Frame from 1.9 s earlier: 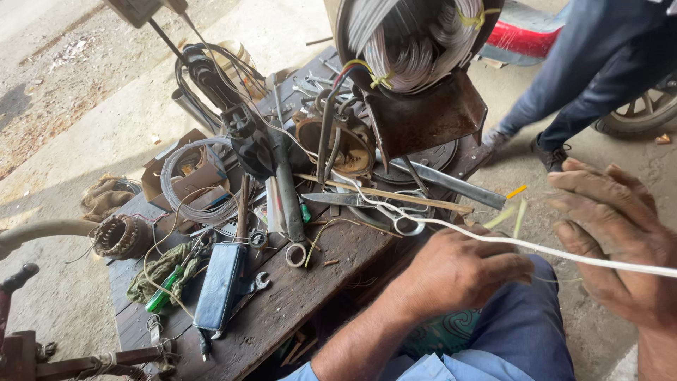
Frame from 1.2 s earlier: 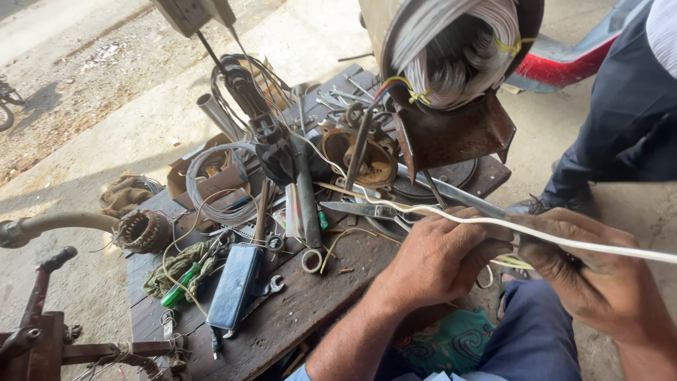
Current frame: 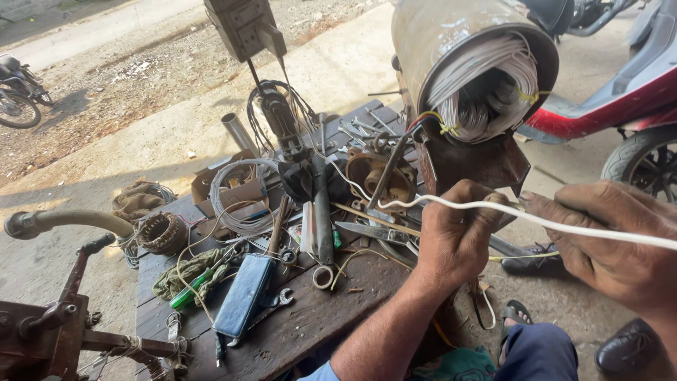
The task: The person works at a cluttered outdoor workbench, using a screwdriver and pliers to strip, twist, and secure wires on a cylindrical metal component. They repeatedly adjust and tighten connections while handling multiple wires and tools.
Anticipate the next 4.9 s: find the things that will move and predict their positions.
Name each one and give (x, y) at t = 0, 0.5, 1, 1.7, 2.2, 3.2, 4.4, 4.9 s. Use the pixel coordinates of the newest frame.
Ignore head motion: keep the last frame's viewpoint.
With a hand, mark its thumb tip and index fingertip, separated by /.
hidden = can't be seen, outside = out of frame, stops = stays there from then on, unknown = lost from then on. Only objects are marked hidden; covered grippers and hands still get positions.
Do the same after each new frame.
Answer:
thin yellow-green binding strip: (518, 207) (518, 196) (531, 130) (525, 209) (559, 222) (523, 204) hidden hidden
cylindrical motor stator with white windings: (473, 64) (473, 64) (473, 64) (473, 64) (484, 54) (479, 56) (477, 62) (477, 62)
left hand: (502, 201)/(497, 205) (513, 206)/(492, 209) (525, 219)/(500, 218) (447, 240)/(439, 248) (474, 101)/(458, 21) (428, 98)/(413, 53) (341, 273)/(336, 270) (343, 250)/(349, 240)
right hand: (539, 223)/(528, 198) (543, 214)/(539, 186) (555, 140)/(557, 120) (498, 101)/(499, 89) (543, 129)/(547, 103) (506, 104)/(513, 104) unknown

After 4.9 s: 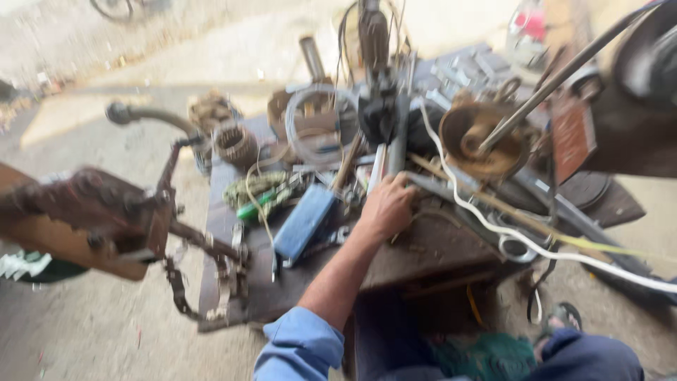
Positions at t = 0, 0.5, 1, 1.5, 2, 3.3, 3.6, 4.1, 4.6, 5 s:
green-handled screwdriver: (420, 187) (436, 182) (463, 175) (607, 187) (617, 186) (569, 150) (544, 168) (565, 186) (600, 192) (615, 190)
left hand: (408, 205)/(417, 196) (396, 203)/(413, 196) (429, 178)/(414, 151) (577, 187)/(606, 173) (573, 220)/(605, 221) (555, 164)/(531, 155) (535, 176)/(509, 175) (562, 187)/(534, 195) (593, 194)/(571, 208) (614, 192)/(590, 192)

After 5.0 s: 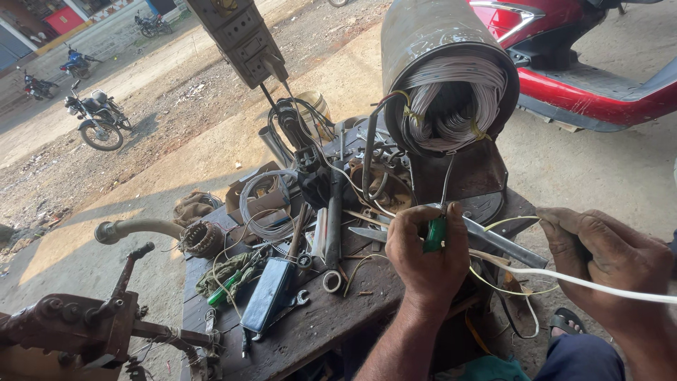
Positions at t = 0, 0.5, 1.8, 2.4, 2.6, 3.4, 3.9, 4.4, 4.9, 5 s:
thin yellow-green binding strip: (518, 218) (526, 231) (542, 247) (532, 246) (534, 248) (524, 255) (524, 258) (507, 260) (514, 263) (513, 263)
green-handled screwdriver: (441, 213) (458, 213) (457, 146) (416, 160) (381, 172) (382, 183) (377, 202) (398, 209) (383, 194) (390, 198)
left hand: (457, 211)/(439, 216) (465, 221)/(450, 226) (477, 153)/(463, 130) (438, 169)/(408, 141) (397, 170)/(373, 161) (387, 187)/(363, 185) (389, 202)/(370, 212) (407, 200)/(399, 199) (398, 190)/(380, 193) (404, 192)/(387, 200)
right hand: (540, 227)/(550, 215) (548, 239)/(557, 228) (563, 254)/(572, 244) (555, 254)/(560, 242) (555, 258)/(561, 245) (544, 264)/(551, 247) (547, 270)/(549, 253) (526, 270)/(528, 253) (543, 267)/(546, 253) (544, 264)/(547, 252)

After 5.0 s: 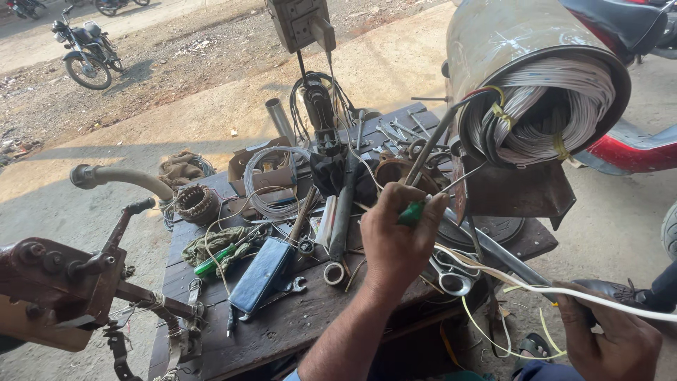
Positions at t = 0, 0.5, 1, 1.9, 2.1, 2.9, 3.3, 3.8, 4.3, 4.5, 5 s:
thin yellow-green binding strip: (526, 288) (513, 285) (521, 288) (523, 301) (524, 302) (517, 311) (521, 316) (534, 323) (522, 322) (522, 324) (519, 333)
green-handled screwdriver: (428, 200) (451, 210) (483, 230) (493, 207) (511, 192) (591, 211) (659, 193) (614, 165) (513, 200) (529, 156) (554, 193)
left hand: (446, 197)/(425, 202) (460, 209)/(442, 214) (486, 273)/(497, 232) (488, 229)/(495, 209) (500, 210)/(510, 188) (574, 208)/(605, 174) (614, 225)/outside (607, 183)/(668, 139) (514, 194)/(544, 164) (519, 168)/(553, 129) (532, 201)/(604, 187)
right hand: (559, 295)/(564, 283) (540, 296)/(544, 281) (547, 301)/(555, 288) (544, 315)/(550, 300) (543, 316)/(549, 302) (536, 325)/(540, 311) (542, 331)/(546, 318) (557, 339)/(562, 326) (541, 338)/(545, 324) (542, 339)/(546, 324) (538, 346)/(541, 334)

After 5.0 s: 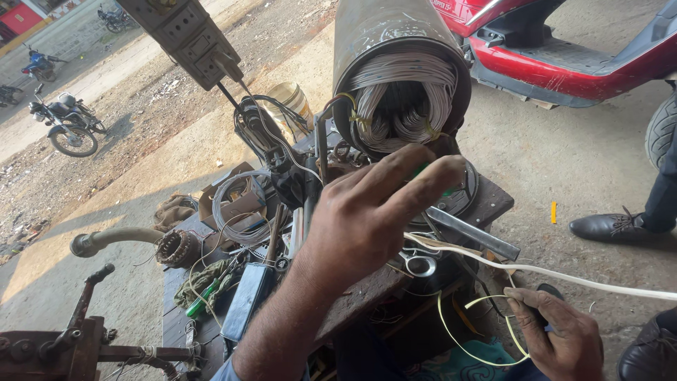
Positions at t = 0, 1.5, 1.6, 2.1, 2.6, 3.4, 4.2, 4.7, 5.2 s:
thin yellow-green binding strip: (495, 296) (439, 129) (432, 128) (434, 133) (425, 129) (443, 134) (466, 214) (471, 207) (475, 201)
green-handled screwdriver: (434, 175) (390, 205) (374, 201) (387, 200) (415, 213) (406, 206) (417, 201) (424, 202) (428, 201)
left hand: (426, 183)/(463, 162) (390, 223)/(396, 221) (376, 217)/(378, 211) (389, 219)/(392, 211) (440, 246)/(433, 234) (417, 229)/(421, 225) (417, 232)/(438, 219) (431, 244)/(447, 225) (428, 240)/(457, 220)
right hand: (514, 305)/(515, 292) (468, 142)/(469, 124) (455, 139)/(452, 121) (457, 143)/(458, 126) (449, 141)/(438, 124) (468, 156)/(435, 141) (452, 140)/(421, 135) (449, 138)/(417, 136) (457, 134)/(413, 131)

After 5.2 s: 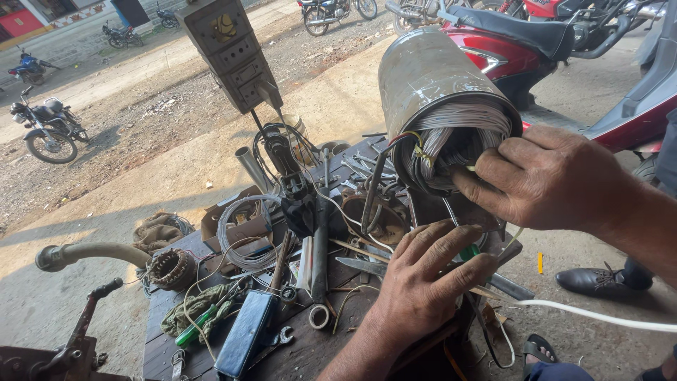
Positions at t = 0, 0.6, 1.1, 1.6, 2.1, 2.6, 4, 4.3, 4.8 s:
thin yellow-green binding strip: (510, 243) (513, 245) (464, 174) (482, 232) (478, 236) (469, 241) (505, 245) (515, 266) (517, 266)
green-handled screwdriver: (462, 239) (466, 238) (469, 257) (465, 247) (465, 247) (465, 247) (469, 254) (479, 256) (482, 257)
left hand: (459, 278)/(495, 260) (466, 273)/(501, 257) (458, 275)/(487, 246) (455, 239)/(460, 224) (460, 244)/(465, 235) (463, 248)/(465, 243) (465, 274)/(486, 253) (474, 272)/(499, 256) (471, 272)/(500, 257)
right hand: (491, 179)/(452, 172) (470, 188)/(442, 175) (500, 187)/(480, 170) (519, 237)/(513, 229) (491, 257)/(483, 229) (479, 253)/(479, 239) (470, 179)/(487, 174) (468, 180)/(488, 174) (465, 181)/(486, 176)

